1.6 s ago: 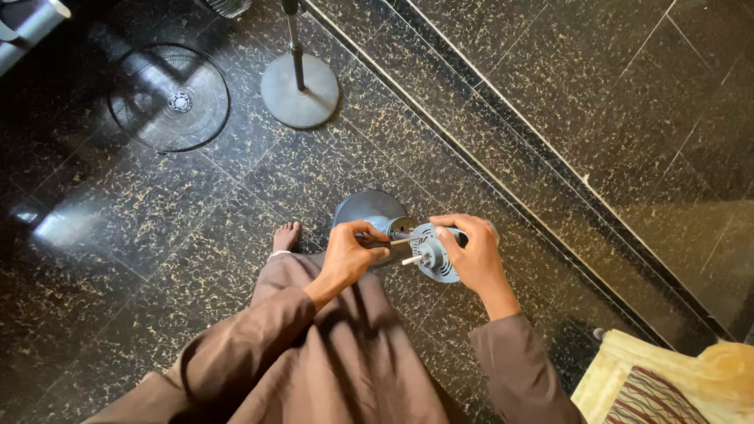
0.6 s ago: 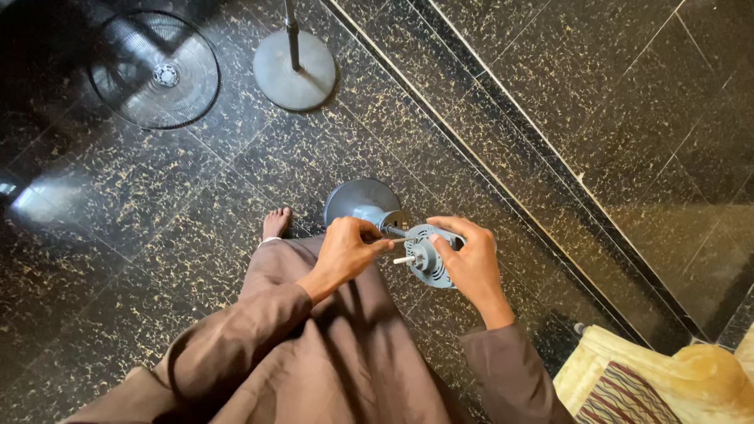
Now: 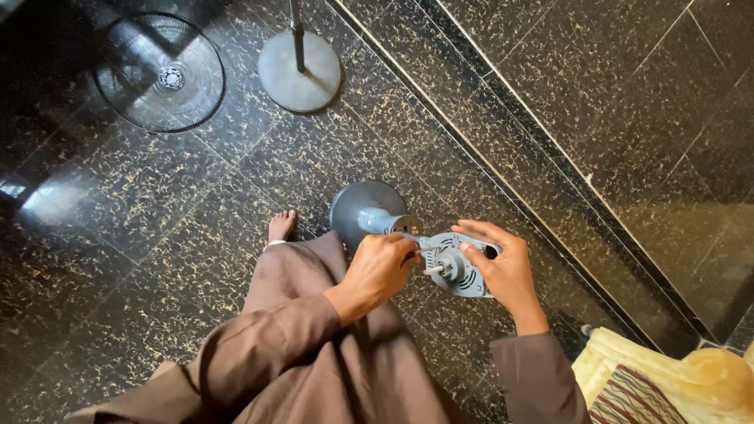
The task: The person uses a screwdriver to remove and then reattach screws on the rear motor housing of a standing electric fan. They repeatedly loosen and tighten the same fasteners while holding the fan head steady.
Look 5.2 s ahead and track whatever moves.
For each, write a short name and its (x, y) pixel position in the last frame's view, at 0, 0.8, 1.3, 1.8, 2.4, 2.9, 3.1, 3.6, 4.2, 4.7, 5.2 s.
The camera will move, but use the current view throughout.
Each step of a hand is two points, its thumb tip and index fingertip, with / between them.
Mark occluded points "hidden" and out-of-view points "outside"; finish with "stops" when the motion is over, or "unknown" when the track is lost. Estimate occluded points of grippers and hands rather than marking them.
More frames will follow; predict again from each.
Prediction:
black-handled screwdriver: (416, 252) (422, 250) (414, 245) (421, 245) (421, 245) (421, 243) (420, 240) (422, 219) (437, 226) (435, 228) (439, 234)
left hand: (417, 259)/(414, 252) (411, 266)/(414, 258) (414, 243)/(412, 244) (418, 237)/(402, 253) (418, 239)/(405, 253) (422, 252)/(409, 246) (419, 247)/(402, 244) (427, 240)/(422, 229) (437, 238)/(436, 232) stops

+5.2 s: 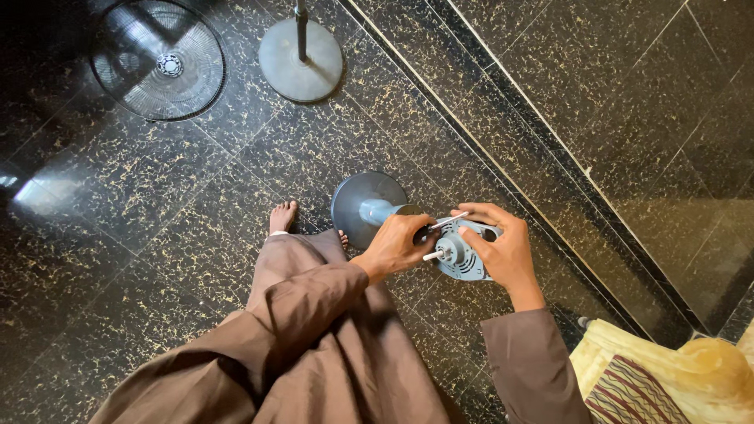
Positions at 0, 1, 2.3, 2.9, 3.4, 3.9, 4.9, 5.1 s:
black-handled screwdriver: (434, 227) (435, 223) (385, 228) (387, 207) (410, 174) (452, 179) (454, 196) (454, 197)
blue-grey pedestal fan with bare motor head: (462, 250) (458, 244) (482, 239) (482, 239) (482, 239) (489, 221) (492, 231) (492, 235)
small metal screw: hidden hidden hidden (385, 221) (402, 219) (409, 230) (443, 246) (447, 247)
left hand: (434, 236)/(433, 228) (434, 236)/(436, 222) (385, 249)/(379, 254) (380, 222)/(385, 222) (411, 190)/(403, 189) (443, 212)/(456, 191) (445, 214)/(457, 208) (445, 216)/(451, 206)
right hand: (463, 231)/(461, 207) (459, 228)/(461, 202) (402, 284)/(406, 274) (384, 228)/(394, 224) (400, 226)/(404, 224) (406, 236)/(408, 236) (438, 251)/(442, 251) (442, 250)/(446, 248)

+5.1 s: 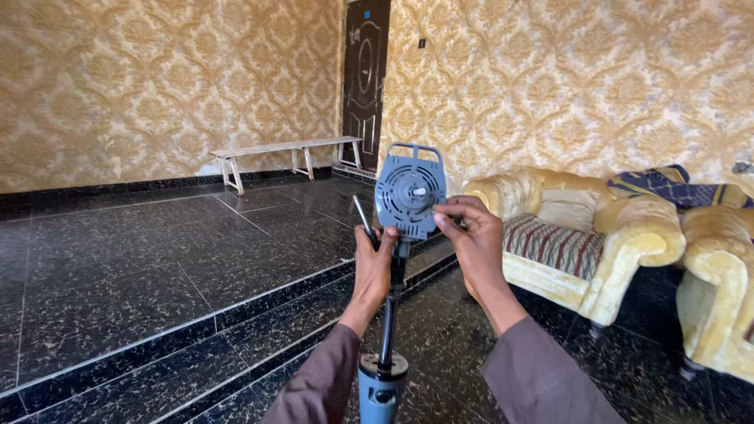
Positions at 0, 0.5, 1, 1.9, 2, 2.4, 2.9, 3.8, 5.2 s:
small metal screw: (430, 210) (422, 206) (383, 206) hidden hidden hidden hidden hidden hidden
right hand: (435, 218)/(433, 211) (430, 213)/(427, 205) (390, 215)/(382, 207) (388, 217)/(380, 213) (391, 217)/(382, 212) (396, 213)/(387, 206) (394, 211)/(387, 206) (394, 210)/(387, 194) (398, 208)/(403, 160)

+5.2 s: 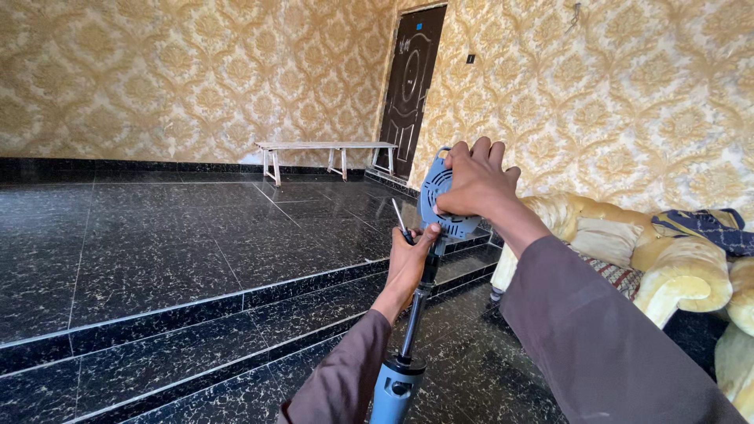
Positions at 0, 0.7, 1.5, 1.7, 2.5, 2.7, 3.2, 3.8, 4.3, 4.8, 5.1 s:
black-handled screwdriver: (403, 226) (399, 244) (484, 216) (469, 207) (454, 209) (447, 216) (441, 202) (432, 201) (440, 199) (446, 206) (455, 200)
left hand: (437, 227)/(415, 234) (387, 227)/(411, 239) (435, 234)/(413, 220) (427, 228)/(417, 219) (427, 226)/(426, 230) (430, 228)/(415, 223) (430, 227)/(419, 222) (429, 227)/(419, 224) (439, 221)/(403, 193) (462, 225)/(427, 202) (464, 224)/(427, 197)
right hand: (441, 214)/(451, 168) (421, 299)/(427, 256) (488, 218)/(489, 209) (474, 210)/(477, 201) (451, 206)/(475, 211) (446, 221)/(466, 204) (444, 204)/(458, 192) (462, 225)/(440, 200) (447, 202)/(460, 196) (457, 210)/(473, 204) (475, 201)/(480, 195)

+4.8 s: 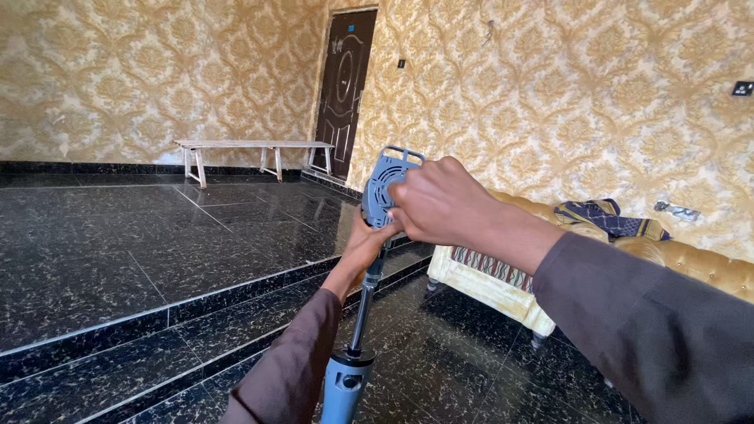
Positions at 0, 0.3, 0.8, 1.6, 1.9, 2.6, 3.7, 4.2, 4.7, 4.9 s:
black-handled screwdriver: (392, 210) (400, 204) (397, 204) (401, 204) (404, 205) (403, 206) (413, 201) stops
right hand: (403, 213)/(418, 207) (419, 204)/(423, 198) (413, 210)/(402, 193) (423, 220)/(414, 199) (427, 214)/(436, 204) (425, 220)/(430, 211) (420, 203)/(415, 195) (436, 209)/(432, 202) (419, 201)/(415, 194) (422, 210)/(422, 201)

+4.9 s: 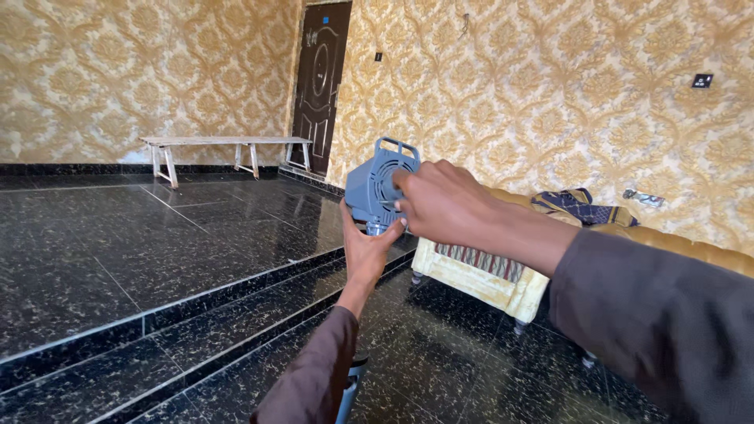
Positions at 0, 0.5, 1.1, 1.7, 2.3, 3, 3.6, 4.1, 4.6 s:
black-handled screwdriver: (398, 203) (388, 206) (385, 206) (405, 209) (399, 208) (401, 211) (395, 213) (383, 210) (389, 289)
left hand: (403, 223)/(354, 193) (408, 235)/(361, 211) (396, 223)/(364, 215) (400, 225)/(353, 209) (403, 224)/(336, 222) (398, 226)/(335, 222) (398, 225)/(338, 219) (400, 225)/(363, 213) (364, 276)/(328, 249)
right hand: (410, 209)/(409, 200) (414, 213)/(418, 204) (409, 213)/(415, 205) (411, 227)/(400, 208) (418, 211)/(403, 208) (413, 216)/(401, 210) (427, 222)/(416, 210) (393, 216)/(397, 211) (386, 299)/(378, 279)

